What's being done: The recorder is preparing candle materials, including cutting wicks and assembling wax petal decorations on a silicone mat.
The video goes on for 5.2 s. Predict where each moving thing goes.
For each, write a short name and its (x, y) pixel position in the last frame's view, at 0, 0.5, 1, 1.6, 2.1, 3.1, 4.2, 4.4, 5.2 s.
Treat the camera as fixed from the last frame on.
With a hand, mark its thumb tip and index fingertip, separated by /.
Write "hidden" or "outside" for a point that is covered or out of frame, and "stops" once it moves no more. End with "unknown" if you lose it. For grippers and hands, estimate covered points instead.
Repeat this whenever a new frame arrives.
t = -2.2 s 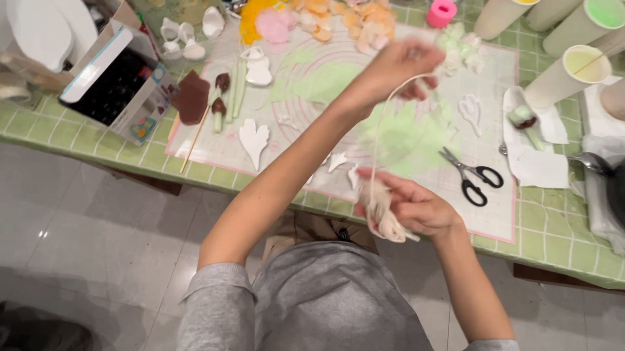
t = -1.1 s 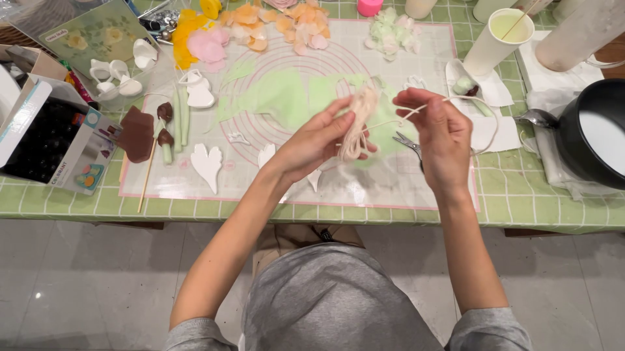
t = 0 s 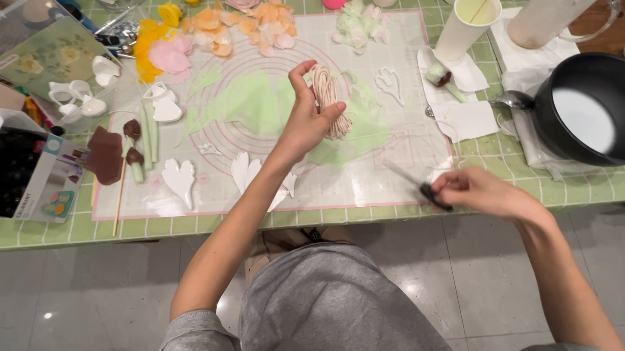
bundle of white wick cord: (328, 100) (334, 102) (327, 105) (370, 140) (378, 148) (134, 53) outside stops
black-handled scissors: (424, 188) (388, 180) (379, 167) (384, 172) (385, 174) (384, 190) (439, 157) (473, 160) (472, 179)
left hand: (341, 105)/(313, 63) (343, 111)/(318, 62) (354, 137)/(325, 75) (358, 150)/(383, 103) (360, 155)/(393, 123) (166, 64)/(128, 30) (277, 156)/(279, 137) (351, 177)/(348, 165) (273, 125)/(276, 125)
right hand: (436, 196)/(433, 196) (421, 167)/(368, 208) (387, 159)/(386, 194) (404, 148)/(390, 193) (405, 150)/(398, 194) (392, 207)/(411, 207) (454, 164)/(455, 155) (484, 168)/(496, 156) (409, 160)/(401, 162)

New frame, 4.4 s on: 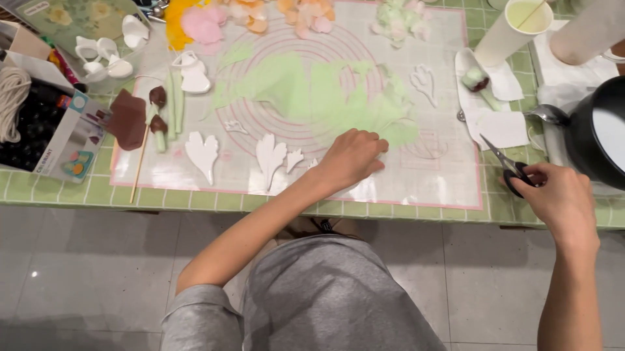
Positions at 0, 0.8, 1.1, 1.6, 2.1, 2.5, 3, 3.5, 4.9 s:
black-handled scissors: (510, 167) (521, 175) stops
cut length of white wick: hidden (431, 166) (408, 171) (413, 164) (421, 166) (458, 178) (503, 206) (513, 178) (440, 77)
plain green wax sheet: (276, 81) (276, 81) (296, 85) (292, 79) (299, 71) (418, 68) (470, 138) (464, 137) (464, 137)
green wax sheet with cutouts: (357, 102) (357, 102) (357, 102) (357, 102) (357, 102) (357, 102) (372, 110) (367, 111) (368, 79)
left hand: (380, 167)/(380, 154) (314, 103)/(316, 103) (287, 69)/(286, 54) (288, 55)/(300, 37) (288, 97)/(305, 88) (385, 97)/(409, 73) (321, 70)/(321, 58) (338, 70)/(323, 61) (317, 56)/(306, 47)
right hand: (513, 180)/(527, 171) (442, 159)/(432, 161) (422, 172)/(413, 168) (420, 169)/(412, 167) (424, 166)/(415, 166) (483, 129)/(397, 130) (486, 152)/(476, 155) (496, 128)/(507, 117) (395, 89)/(418, 91)

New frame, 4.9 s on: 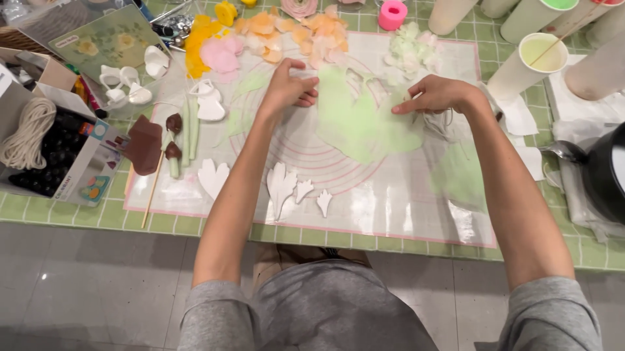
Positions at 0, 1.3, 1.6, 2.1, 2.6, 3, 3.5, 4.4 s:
cut length of white wick: (439, 121) (422, 129) stops
green wax sheet with cutouts: (366, 115) (347, 115) stops
small white leaf mold top: (324, 201) (324, 201) (324, 201) (322, 198) (327, 154) (345, 131) (351, 156) (314, 175)
small white leaf cutter: (243, 153) (243, 153) (243, 153) (243, 153) (243, 153) (243, 153) (252, 129) (266, 90)
left hand: (316, 78)/(304, 69) (285, 82)/(279, 63) (300, 174)/(300, 167) (312, 202)/(316, 179) (329, 174)/(331, 134) (347, 152)/(351, 110) (259, 132)/(260, 120) (270, 102)/(272, 91)
right hand: (395, 113)/(419, 114) (402, 74)/(418, 63) (419, 94)/(420, 75) (403, 165)/(397, 154) (449, 156)/(446, 148) (361, 132)/(355, 118) (353, 148)/(351, 144) (388, 101)/(382, 98)

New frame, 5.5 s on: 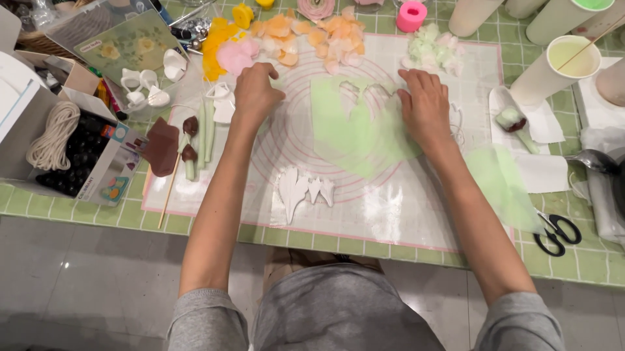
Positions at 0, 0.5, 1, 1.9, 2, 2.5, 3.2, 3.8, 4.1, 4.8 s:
small white leaf cutter: hidden (378, 112) (384, 120) (380, 123) (382, 125) (384, 122) (384, 123) (382, 121) (379, 121) (379, 116)
left hand: (276, 97)/(273, 84) (381, 119)/(380, 105) (379, 120)/(378, 106) (373, 121)/(381, 112) (374, 122)/(381, 113) (376, 132)/(379, 113) (376, 136)/(381, 117) (372, 126)/(375, 124) (372, 126)/(374, 125) (369, 124)/(374, 117)
right hand: (404, 95)/(404, 78) (395, 128)/(390, 108) (397, 136)/(395, 115) (397, 134)/(394, 116) (395, 135)/(393, 116) (385, 140)/(390, 116) (386, 138)/(389, 122) (381, 135)/(385, 118) (382, 134)/(382, 125) (377, 129)/(384, 118)

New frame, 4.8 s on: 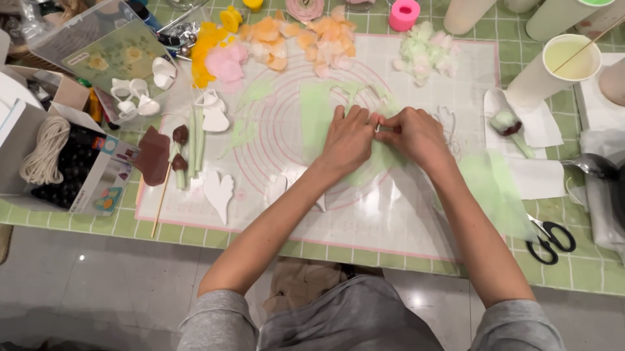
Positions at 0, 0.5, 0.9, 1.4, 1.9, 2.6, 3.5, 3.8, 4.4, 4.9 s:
small white leaf cutter: (377, 128) (374, 126) (371, 122) (371, 125) (373, 122) (380, 125) (375, 128) (377, 127) (372, 133) (365, 139)
left hand: (367, 133)/(373, 126) (361, 132)/(370, 123) (373, 141)/(368, 119) (366, 140)/(370, 115) (365, 132)/(376, 111) (371, 138)/(368, 125) (374, 139)/(373, 116) (375, 141)/(374, 119) (363, 139)/(358, 138) (357, 152)/(351, 149)
right hand: (376, 138)/(383, 126) (378, 139)/(381, 124) (375, 157)/(378, 116) (370, 157)/(376, 118) (371, 158)/(375, 118) (389, 122)/(372, 115) (388, 124)/(375, 133) (388, 126)/(373, 133) (383, 131)/(380, 138) (374, 136)/(369, 147)

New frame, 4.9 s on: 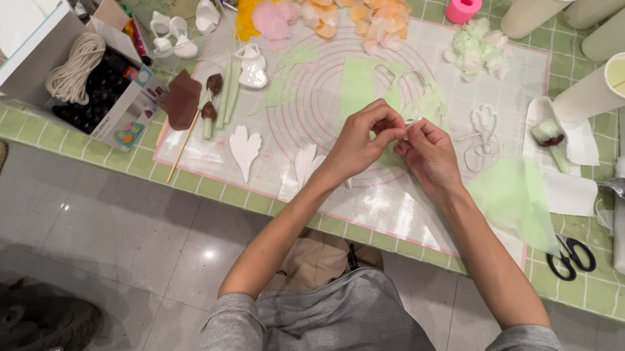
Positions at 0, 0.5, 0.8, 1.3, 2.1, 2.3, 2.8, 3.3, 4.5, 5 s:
small white leaf mold top: hidden hidden hidden hidden (347, 172) (357, 183) (397, 197) (393, 203) (393, 205) (388, 186)
small white leaf cutter: (409, 125) (408, 131) (403, 132) (400, 138) (379, 177) (374, 186) (374, 186) hidden hidden hidden
small green wax leaf: hidden hidden hidden (394, 141) (335, 169) (336, 170) (356, 180) (357, 180) (358, 185) (355, 180)
left hand: (404, 134)/(398, 130) (403, 139)/(398, 136) (396, 142)/(396, 130) (387, 144)/(389, 141) (317, 159)/(319, 155) (324, 164)/(325, 161) (345, 192)/(349, 184) (345, 201)/(350, 190) (341, 213)/(356, 190) (336, 184)/(346, 161)
right hand: (419, 123)/(411, 134) (419, 125)/(403, 133) (415, 126)/(400, 133) (414, 123)/(398, 135) (344, 190)/(348, 161) (348, 194)/(365, 179) (372, 199)/(369, 178) (369, 195)/(361, 178) (369, 192)/(361, 178) (361, 184)/(365, 175)

